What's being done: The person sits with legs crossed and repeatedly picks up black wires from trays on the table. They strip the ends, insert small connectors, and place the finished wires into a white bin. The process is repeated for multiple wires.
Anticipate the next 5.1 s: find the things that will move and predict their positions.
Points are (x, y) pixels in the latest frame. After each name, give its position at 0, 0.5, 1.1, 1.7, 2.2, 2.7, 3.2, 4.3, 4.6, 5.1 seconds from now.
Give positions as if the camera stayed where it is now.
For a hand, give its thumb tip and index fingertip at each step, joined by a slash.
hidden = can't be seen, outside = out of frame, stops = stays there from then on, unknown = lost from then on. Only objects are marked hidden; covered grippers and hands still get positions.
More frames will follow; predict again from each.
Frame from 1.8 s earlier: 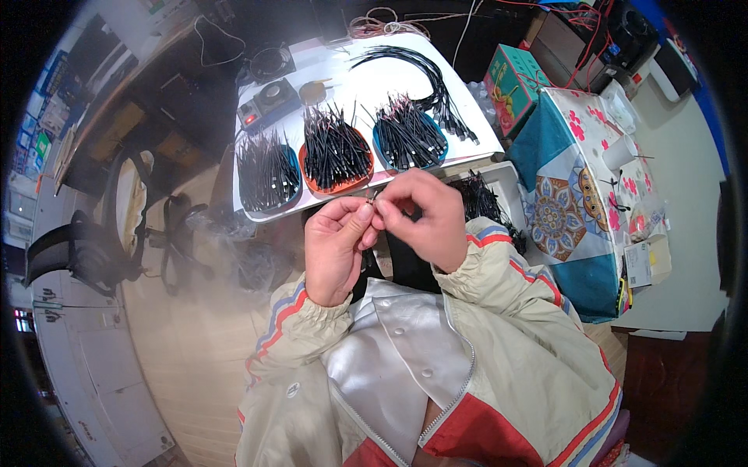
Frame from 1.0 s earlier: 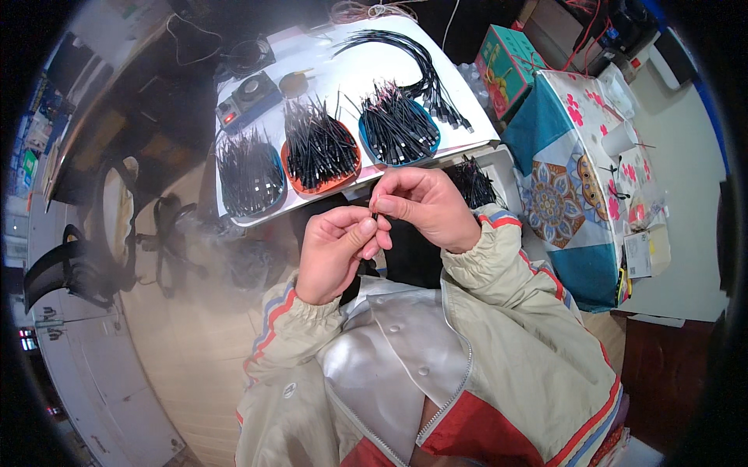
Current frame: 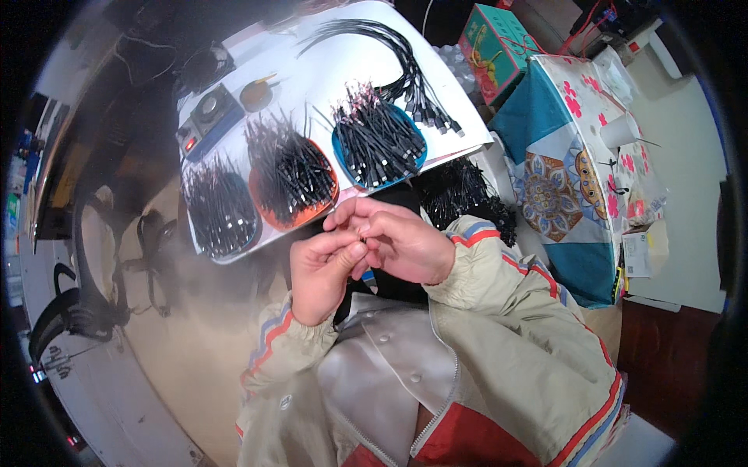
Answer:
bunch of black cables: (363, 255) (343, 222) (325, 212) (359, 267) (364, 269) (368, 251) (374, 232) (349, 322) (356, 308) (357, 320)
short black cable: hidden (380, 148) (338, 199) hidden hidden hidden hidden hidden hidden hidden
long black USB cable: hidden hidden hidden hidden hidden (415, 62) (431, 95) hidden hidden hidden
left hand: (360, 244)/(371, 238) (332, 200)/(344, 190) (308, 190)/(326, 178) (352, 243)/(369, 234) (356, 249)/(374, 255) (364, 234)/(378, 233) (369, 195)/(385, 196) (333, 306)/(351, 288) (345, 288)/(345, 266) (353, 300)/(369, 291)
right hand: (364, 230)/(336, 226) (384, 143)/(395, 141) (361, 226)/(371, 217) (369, 235)/(365, 223) (377, 234)/(370, 227) (425, 108)/(425, 110) (455, 143)/(452, 155) (368, 261)/(359, 255) (358, 283)/(363, 279) (375, 292)/(375, 287)

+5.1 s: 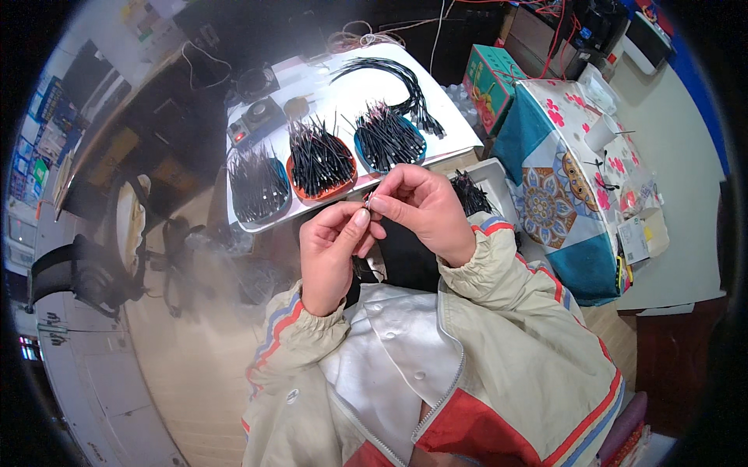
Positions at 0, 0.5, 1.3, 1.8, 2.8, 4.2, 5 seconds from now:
bunch of black cables: (363, 231) (363, 234) (373, 250) (400, 262) (383, 266) (376, 258) (378, 259)
left hand: (361, 211)/(375, 209) (356, 219)/(367, 219) (377, 239)/(389, 238) (404, 250)/(416, 253) (388, 255)/(399, 257) (374, 260)/(380, 269) (376, 261)/(382, 270)
right hand: (378, 201)/(379, 200) (379, 204)/(374, 205) (385, 217)/(380, 220) (411, 232)/(410, 232) (388, 232)/(386, 231) (395, 260)/(388, 245) (402, 259)/(390, 244)

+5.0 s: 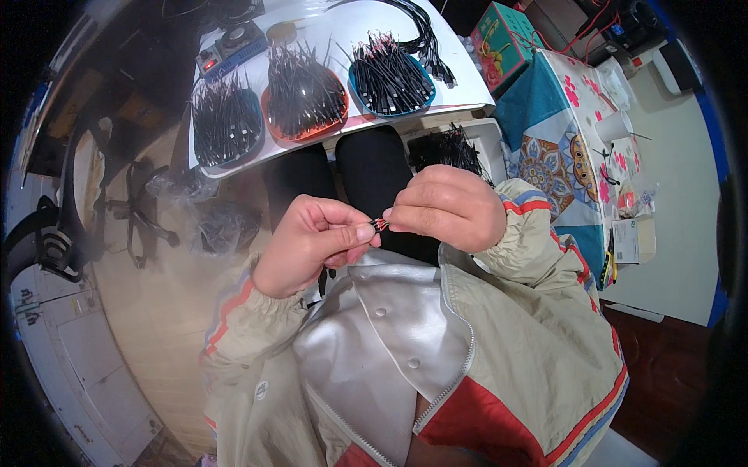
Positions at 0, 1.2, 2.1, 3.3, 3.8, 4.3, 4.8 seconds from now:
bunch of black cables: (373, 228) (381, 225) (379, 236) (367, 249) (366, 238) (374, 242) (370, 249)
left hand: (371, 230)/(376, 240) (375, 236)/(385, 220) (375, 242)/(380, 231) (345, 236)/(360, 229) (361, 237)/(366, 233) (368, 241)/(375, 233) (359, 238)/(376, 232)
right hand: (402, 229)/(393, 212) (405, 227)/(409, 214) (407, 241)/(402, 225) (380, 235)/(382, 218) (394, 236)/(387, 228) (390, 235)/(390, 241) (392, 243)/(397, 232)

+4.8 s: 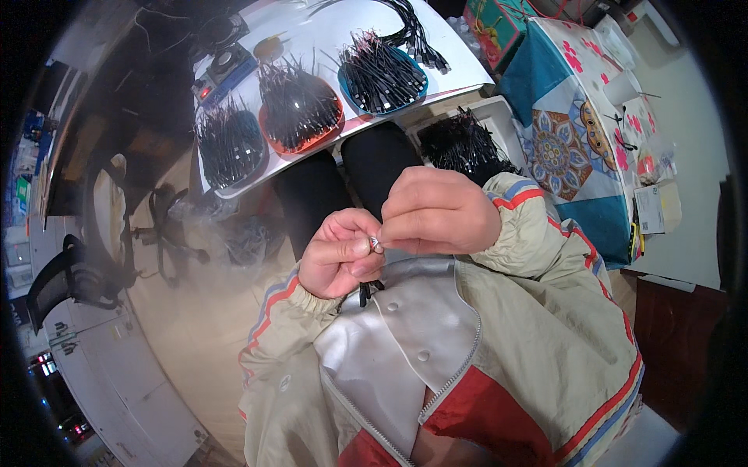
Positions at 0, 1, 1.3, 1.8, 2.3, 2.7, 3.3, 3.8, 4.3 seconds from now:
bunch of black cables: (370, 253) (234, 89) (251, 59) (257, 59) (262, 60) (236, 62) (206, 80) stops
left hand: (360, 243)/(377, 235) (237, 73)/(237, 67) (253, 55)/(254, 51) (248, 58)/(248, 59) (252, 57)/(252, 58) (240, 48)/(240, 47) (210, 71)/(210, 69) stops
right hand: (391, 245)/(392, 234) (368, 204)/(374, 201) (371, 203)/(374, 198) (374, 208)/(378, 201) (375, 209)/(380, 203) (375, 203)/(378, 198) stops

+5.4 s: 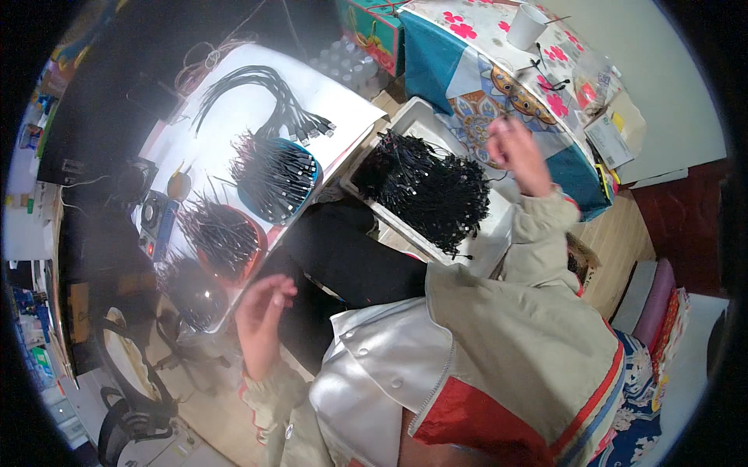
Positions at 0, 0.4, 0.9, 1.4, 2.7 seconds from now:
short black cable: hidden hidden hidden (165, 306) (230, 310)
short black cable: hidden hidden hidden (228, 215) (241, 307)
left hand: (281, 293)/(282, 277) (240, 318)/(239, 309) (189, 261)/(185, 269) (148, 305)/(148, 303) (220, 308)/(222, 298)
right hand: (502, 125)/(492, 137) (405, 175)/(414, 169) (377, 176)/(378, 179) (228, 218)/(238, 212) (247, 305)/(249, 298)

